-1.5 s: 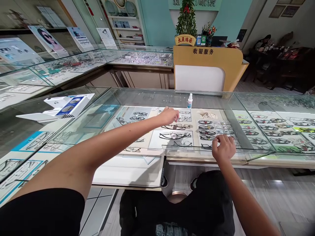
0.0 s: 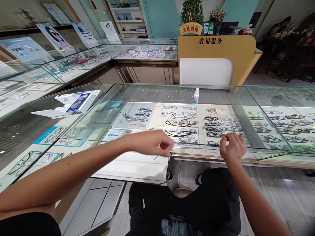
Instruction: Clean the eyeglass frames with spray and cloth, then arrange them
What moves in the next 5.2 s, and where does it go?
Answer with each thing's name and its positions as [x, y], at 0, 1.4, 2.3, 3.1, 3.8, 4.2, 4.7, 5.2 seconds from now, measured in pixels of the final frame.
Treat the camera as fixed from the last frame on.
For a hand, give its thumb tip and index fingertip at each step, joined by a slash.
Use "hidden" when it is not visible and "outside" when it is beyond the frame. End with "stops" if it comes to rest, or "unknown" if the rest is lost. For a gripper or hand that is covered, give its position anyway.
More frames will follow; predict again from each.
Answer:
thin black-rimmed eyeglasses: [170, 111] [170, 111] hidden [170, 115] [155, 148] [155, 161] [175, 127] [186, 101]
left hand: [171, 156]/[163, 154] [168, 114]/[169, 112] unknown
right hand: [224, 138]/[223, 139] [223, 139]/[221, 140] [224, 139]/[221, 141] [224, 138]/[222, 140] [223, 137]/[224, 134] stops

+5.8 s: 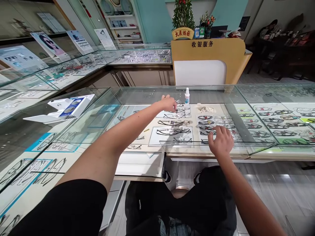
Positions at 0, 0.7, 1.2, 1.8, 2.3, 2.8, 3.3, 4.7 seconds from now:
white drawer with wooden front: [139, 165] [139, 165] [139, 165] [127, 167] [127, 161] [130, 153] [129, 154] [121, 158]
left hand: [175, 113]/[173, 111] [177, 108]/[176, 104] [170, 110]/[170, 98] [132, 171]/[114, 152] [137, 154]/[120, 142] [143, 146]/[126, 139] [143, 146]/[127, 140] unknown
right hand: [212, 132]/[212, 129] [212, 132]/[212, 129] [213, 132]/[213, 130] [210, 130]/[215, 126] [209, 128]/[218, 120] [209, 128]/[217, 120] [209, 128]/[217, 120] [207, 113]/[207, 108]

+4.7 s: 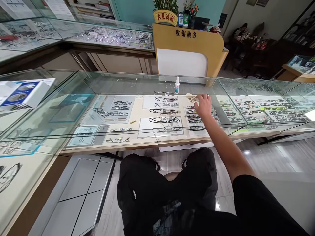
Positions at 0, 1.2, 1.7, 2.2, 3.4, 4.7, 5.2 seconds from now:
cream cleaning cloth: [192, 99] [192, 99] [193, 99] [182, 112] [124, 105] stops
right hand: [197, 102]/[196, 97] [195, 104]/[192, 100] [196, 105]/[194, 102] [185, 109]/[184, 107] [194, 111]/[194, 110] [192, 112]/[192, 113] [193, 112]/[192, 114]

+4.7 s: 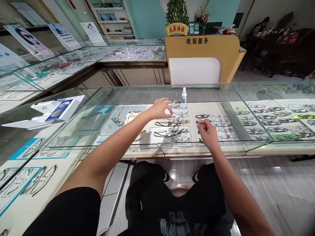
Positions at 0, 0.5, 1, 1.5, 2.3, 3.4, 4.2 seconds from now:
thin black-rimmed eyeglasses: [174, 105] [174, 105] [174, 105] [174, 105] [174, 105] [174, 111] [180, 100]
left hand: [173, 115]/[172, 115] [168, 109]/[168, 111] [168, 123]/[167, 124] [168, 111]/[168, 113] [169, 120]/[168, 122] [170, 117]/[169, 117] [173, 93]/[173, 95]
right hand: [199, 125]/[199, 127] [200, 126]/[200, 128] [200, 126]/[199, 128] [200, 126]/[200, 129] [199, 127]/[199, 130] [195, 126]/[198, 135] [179, 98]/[182, 100]

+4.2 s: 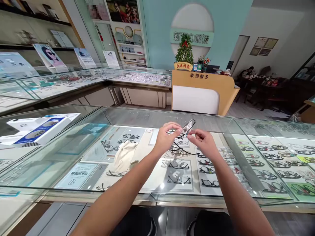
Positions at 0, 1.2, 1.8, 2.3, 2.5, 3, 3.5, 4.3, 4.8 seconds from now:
small white spray bottle: [190, 127] [190, 127] [190, 127] [190, 127] [189, 126] [182, 124] [164, 133] [167, 136] [172, 139]
thin black-rimmed eyeglasses: [185, 131] [190, 127] [194, 131] [206, 127] [212, 126] [211, 125] [191, 133] [187, 135] [184, 139]
left hand: [183, 129]/[181, 131] [185, 131]/[184, 134] [190, 135]/[186, 138] [184, 130]/[186, 128] [192, 130]/[189, 125] [186, 120]/[187, 118] [158, 120]/[164, 140] [162, 120]/[168, 142] [176, 131]/[173, 144]
right hand: [188, 136]/[190, 137] [195, 136]/[194, 131] [184, 139]/[182, 133] [199, 128]/[196, 130] [205, 124]/[201, 128] [206, 124]/[201, 129] [189, 137]/[185, 143] [185, 141]/[180, 147] [183, 143]/[178, 151]

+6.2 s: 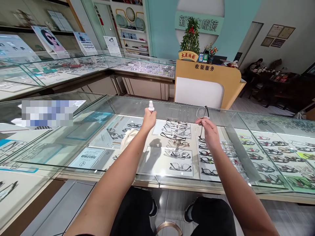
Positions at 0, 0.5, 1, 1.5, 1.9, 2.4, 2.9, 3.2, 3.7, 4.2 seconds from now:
cream cleaning cloth: [128, 138] [128, 138] [129, 143] [131, 148] [138, 151] [133, 154] [173, 146] [187, 135] [183, 126] [182, 128]
thin black-rimmed eyeglasses: [203, 118] [203, 118] [205, 119] [203, 122] [203, 122] [204, 122] [202, 122] [202, 120] [204, 117] [195, 121]
left hand: [155, 113]/[153, 112] [154, 116]/[152, 115] [138, 129]/[135, 121] [131, 148]/[130, 145] [137, 153]/[140, 147] [132, 140]/[133, 141] [173, 117]/[168, 118] [190, 107]/[183, 110] [180, 113]/[180, 115] [185, 117]/[180, 116]
right hand: [202, 121]/[196, 125] [202, 120]/[197, 125] [204, 121]/[199, 123] [201, 123]/[196, 126] [201, 123]/[195, 126] [202, 123]/[196, 126] [203, 123]/[196, 127] [204, 122]/[198, 127] [206, 122]/[201, 127] [199, 126]/[194, 133]

